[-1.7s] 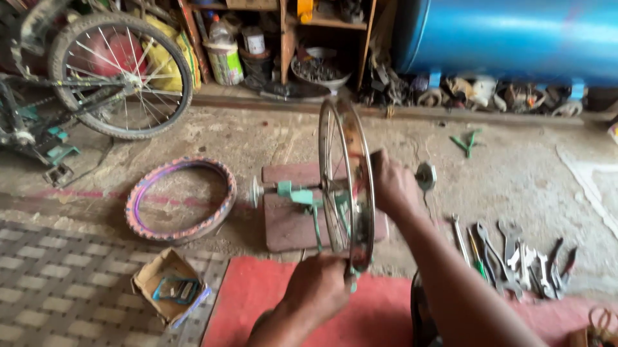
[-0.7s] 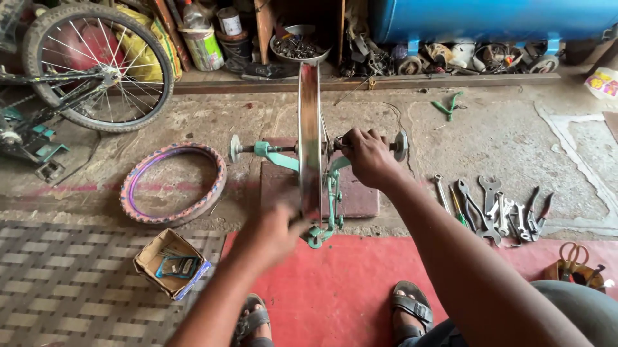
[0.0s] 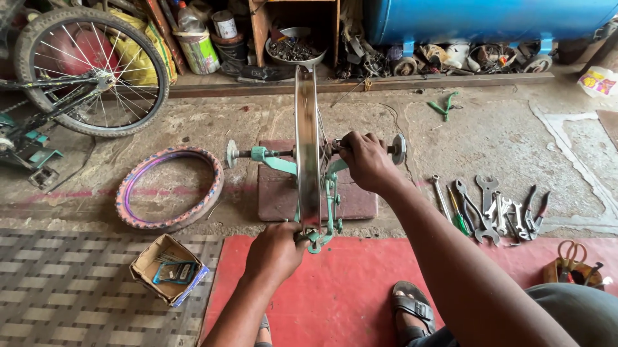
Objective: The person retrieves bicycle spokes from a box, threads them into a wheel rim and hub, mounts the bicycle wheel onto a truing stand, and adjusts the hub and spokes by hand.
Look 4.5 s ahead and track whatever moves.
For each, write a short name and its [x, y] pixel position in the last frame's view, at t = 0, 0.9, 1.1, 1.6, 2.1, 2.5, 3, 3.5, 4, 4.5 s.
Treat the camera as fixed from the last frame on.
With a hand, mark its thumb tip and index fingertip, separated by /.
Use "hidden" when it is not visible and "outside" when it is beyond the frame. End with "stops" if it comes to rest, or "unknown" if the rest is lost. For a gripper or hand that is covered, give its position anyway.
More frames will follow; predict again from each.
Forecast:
small round metal spoke wrench: [336, 146] [335, 145] [336, 146] [355, 135] [333, 204] [323, 203] hidden hidden hidden hidden
left hand: [308, 242]/[304, 235] [307, 232]/[297, 239] [310, 233]/[298, 241] [310, 199]/[307, 203] [309, 216]/[304, 221] [308, 217]/[305, 223] [314, 218]/[310, 221] [314, 221]/[310, 226] [315, 218]/[313, 221] [315, 210]/[316, 206]
right hand: [341, 150]/[345, 147] [340, 150]/[343, 146] [341, 151]/[344, 147] [359, 141]/[363, 138] [337, 203]/[334, 196] [325, 203]/[324, 193] [324, 204]/[321, 196] [319, 211]/[323, 200] [328, 201]/[326, 194] [324, 198]/[322, 198]

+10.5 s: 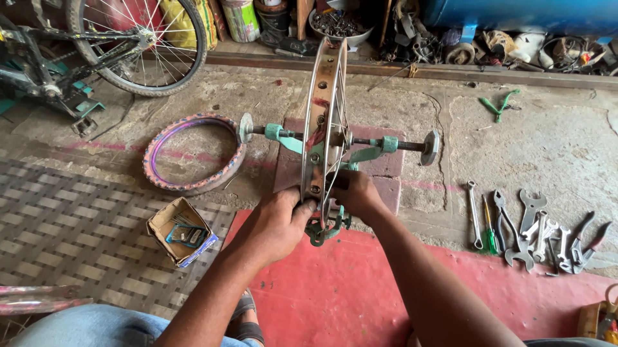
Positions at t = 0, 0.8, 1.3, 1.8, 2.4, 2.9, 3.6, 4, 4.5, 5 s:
right hand: [329, 190]/[327, 182] [327, 191]/[329, 184] [321, 187]/[326, 188] [321, 181]/[334, 190] [328, 186]/[331, 187] [337, 181]/[334, 178] [325, 190]/[328, 183] [330, 182]/[334, 177] [340, 189]/[343, 186] [339, 191]/[336, 180]

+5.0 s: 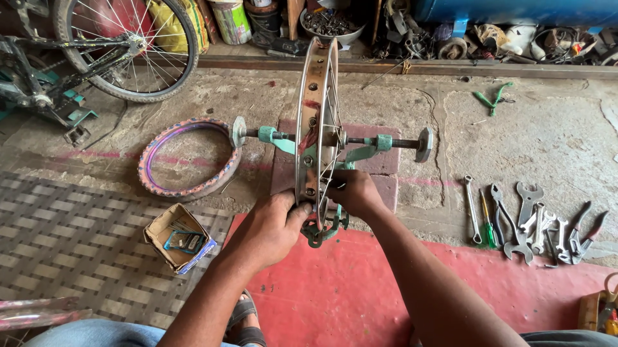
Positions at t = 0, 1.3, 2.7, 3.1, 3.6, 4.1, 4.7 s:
right hand: [330, 190]/[327, 179] [357, 177]/[351, 167] [353, 176]/[347, 163] [332, 185]/[332, 175] [325, 184]/[326, 176] [323, 191]/[325, 179] [318, 193]/[323, 180]

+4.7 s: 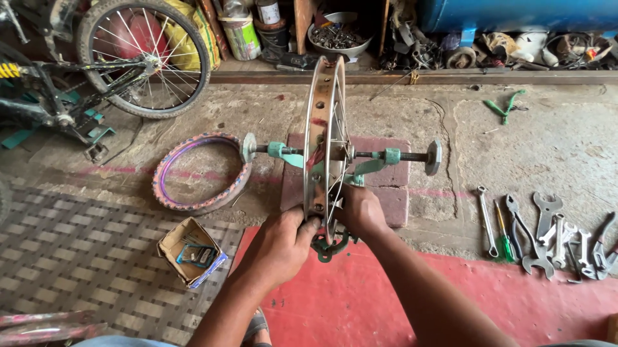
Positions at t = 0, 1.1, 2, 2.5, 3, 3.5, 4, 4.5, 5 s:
left hand: [314, 219]/[312, 222] [306, 222]/[294, 221] [313, 225]/[304, 223] [314, 229]/[302, 228] [317, 230]/[309, 227] [316, 234]/[308, 228] [317, 246]/[310, 236] [317, 243]/[316, 232] [322, 245]/[323, 231]
right hand: [327, 207]/[332, 195] [332, 201]/[326, 194] [343, 208]/[341, 200] [334, 209]/[336, 201] [328, 216]/[335, 204] [328, 204]/[326, 202] [347, 221]/[344, 213] [328, 213]/[327, 211] [326, 218]/[330, 209]

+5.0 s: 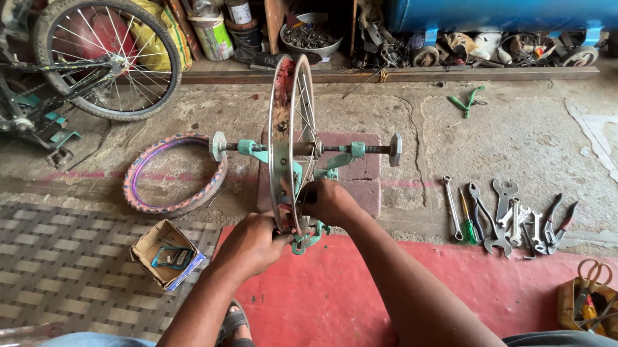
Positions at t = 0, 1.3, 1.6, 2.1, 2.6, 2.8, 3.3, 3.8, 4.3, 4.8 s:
spoked metal bicycle wheel without tire: [292, 147] [289, 145] [291, 143] [293, 143] [294, 140] [294, 141] [293, 141] [283, 144] [270, 143] [288, 143]
small round metal spoke wrench: hidden [304, 202] hidden hidden hidden hidden [314, 175] [351, 118] stops
left hand: [293, 235]/[294, 222] [288, 227]/[282, 229] [292, 227]/[295, 222] [291, 225]/[291, 221] [292, 224]/[291, 220] [290, 224]/[290, 219] [291, 225]/[288, 222] [277, 225]/[269, 223] [257, 180]/[252, 183] [277, 237]/[270, 228]
right hand: [298, 210]/[302, 201] [309, 199]/[308, 195] [300, 204]/[301, 200] [300, 207]/[305, 195] [300, 205]/[305, 197] [300, 200]/[303, 197] [314, 177]/[312, 173] [343, 141]/[340, 131] stops

